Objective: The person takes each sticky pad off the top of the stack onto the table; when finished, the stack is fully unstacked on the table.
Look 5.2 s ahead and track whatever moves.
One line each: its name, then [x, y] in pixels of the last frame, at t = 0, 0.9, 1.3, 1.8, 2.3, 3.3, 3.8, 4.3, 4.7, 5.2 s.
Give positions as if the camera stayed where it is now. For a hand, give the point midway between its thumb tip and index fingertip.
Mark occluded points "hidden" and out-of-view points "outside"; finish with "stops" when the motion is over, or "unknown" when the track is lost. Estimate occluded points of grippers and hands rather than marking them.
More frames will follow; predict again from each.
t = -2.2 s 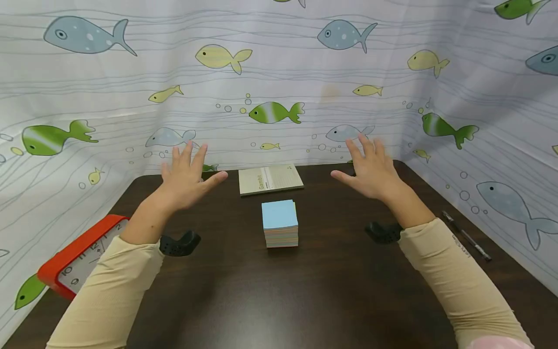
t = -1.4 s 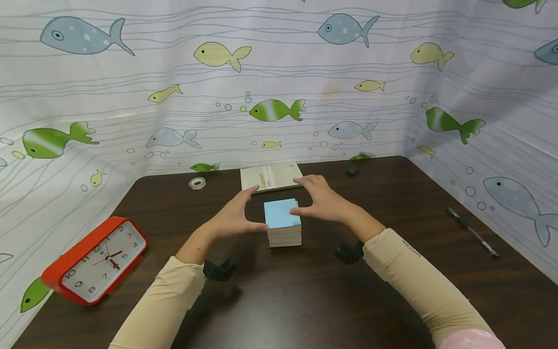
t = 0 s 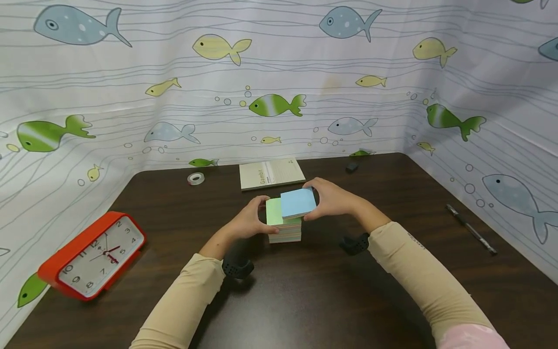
blue sticky pad: [298, 203] [322, 215] [322, 219] stops
green sticky pad: [275, 211] [275, 211] [275, 211] [275, 211] [275, 211] [281, 211] [285, 209] [297, 205] [311, 202] [326, 202]
right hand: [300, 203] [326, 215] [326, 218] [306, 210] [281, 208] [278, 215] [282, 212] [296, 208] [310, 206] [323, 206]

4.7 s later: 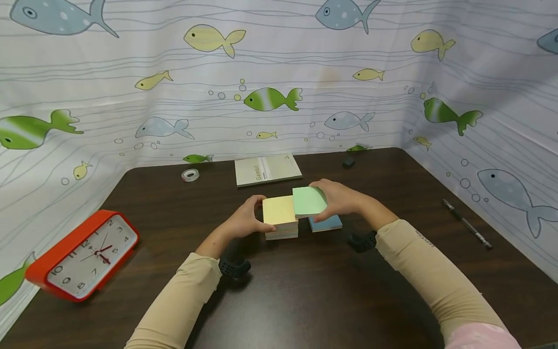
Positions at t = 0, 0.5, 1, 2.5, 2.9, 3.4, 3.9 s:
green sticky pad: [309, 201] [324, 201] [339, 205] [359, 212] [359, 218] stops
right hand: [307, 204] [320, 203] [334, 206] [358, 209] [341, 206] [304, 207] [278, 211]

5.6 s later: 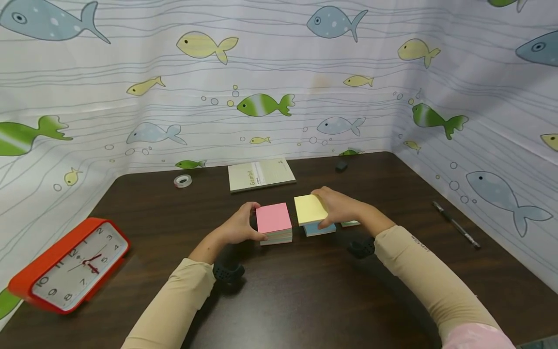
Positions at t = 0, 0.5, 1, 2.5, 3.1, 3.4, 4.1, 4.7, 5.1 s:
yellow sticky pad: [310, 208] [336, 203] [356, 201] [385, 205] stops
right hand: [310, 211] [337, 206] [357, 203] [393, 204] [367, 202] [350, 204] [291, 218] [269, 219] [269, 223]

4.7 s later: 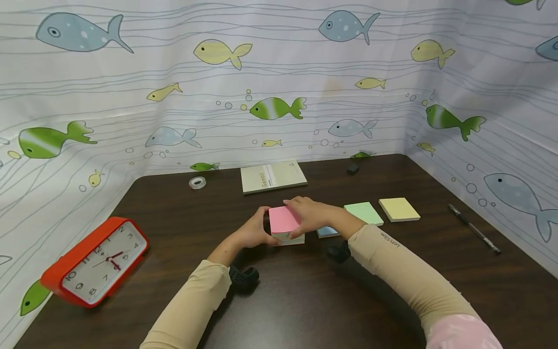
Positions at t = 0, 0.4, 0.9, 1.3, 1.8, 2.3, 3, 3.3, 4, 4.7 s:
pink sticky pad: [283, 219] [283, 219] [289, 218] [294, 221] [296, 234] [293, 247] [291, 261] [295, 264] stops
right hand: [282, 220] [282, 224] [285, 221] [291, 225] [293, 237] [291, 251] [289, 265] [285, 260] [288, 243] [289, 222]

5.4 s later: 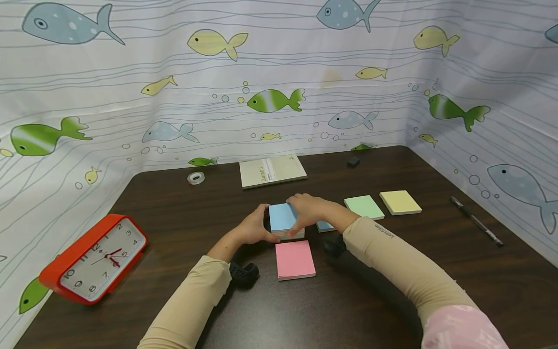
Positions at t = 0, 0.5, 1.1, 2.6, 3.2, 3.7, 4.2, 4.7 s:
blue sticky pad: [282, 217] [283, 216] [289, 214] [316, 234] [329, 242] [337, 249] stops
right hand: [282, 218] [282, 220] [287, 216] [314, 236] [327, 246] [336, 250] [326, 237] [312, 229]

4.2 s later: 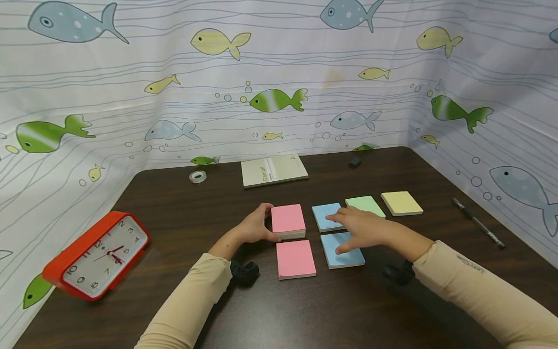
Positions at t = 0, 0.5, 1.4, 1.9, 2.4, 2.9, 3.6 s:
right hand: [327, 237] [313, 228] [285, 221] [283, 222] [283, 222] [286, 220] [296, 219]

